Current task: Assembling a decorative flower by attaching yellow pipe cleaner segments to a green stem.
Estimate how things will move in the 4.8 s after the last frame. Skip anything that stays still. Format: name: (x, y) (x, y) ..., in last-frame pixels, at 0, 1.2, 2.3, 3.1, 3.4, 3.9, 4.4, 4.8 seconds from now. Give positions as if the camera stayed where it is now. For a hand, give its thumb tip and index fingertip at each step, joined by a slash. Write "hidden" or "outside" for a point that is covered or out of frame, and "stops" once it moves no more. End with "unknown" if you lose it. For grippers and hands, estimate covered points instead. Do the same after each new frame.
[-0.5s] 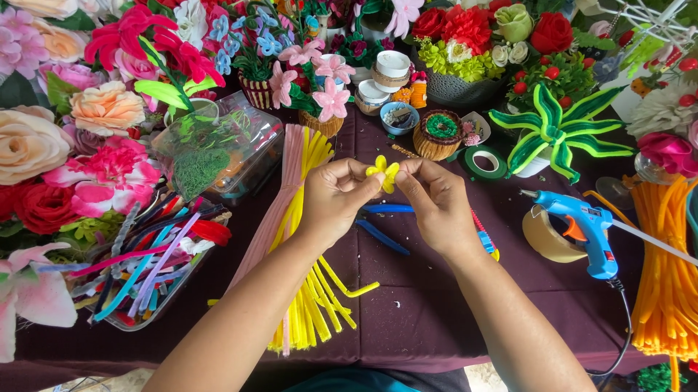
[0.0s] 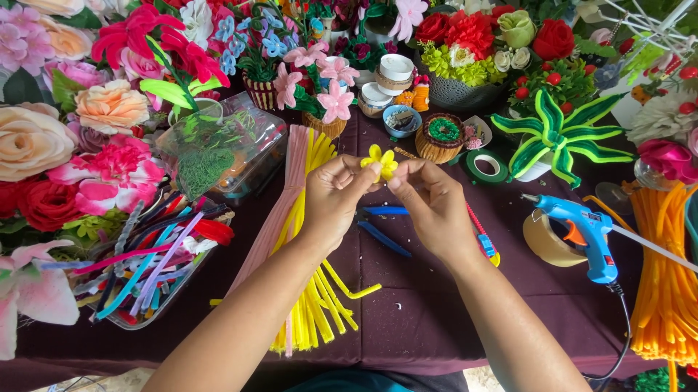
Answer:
yellow pipe cleaner flower with green stem: (380, 163) (386, 171) (384, 168) (387, 173) (382, 169) (384, 167) (388, 175) (381, 164)
left hand: (377, 168)/(376, 167) (388, 178)/(390, 174) (391, 176)/(387, 168) (392, 183)/(387, 172) (385, 177)/(382, 169) (389, 177)/(384, 165) (392, 184)/(390, 172) (382, 170)/(382, 160)
right hand: (386, 179)/(387, 177) (400, 173)/(397, 179) (406, 169)/(402, 164) (400, 169)/(396, 183) (392, 171)/(389, 178) (390, 176)/(393, 179) (395, 177)/(393, 183) (386, 176)/(389, 176)

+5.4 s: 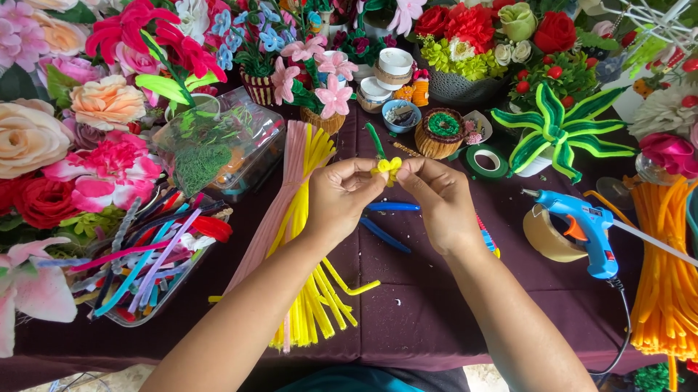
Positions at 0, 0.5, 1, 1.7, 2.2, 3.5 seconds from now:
right hand: (395, 168)/(392, 177) (395, 169)/(397, 170) (400, 170)/(395, 178) (401, 165)/(397, 156) (392, 168)/(390, 168) (389, 173)/(389, 168)

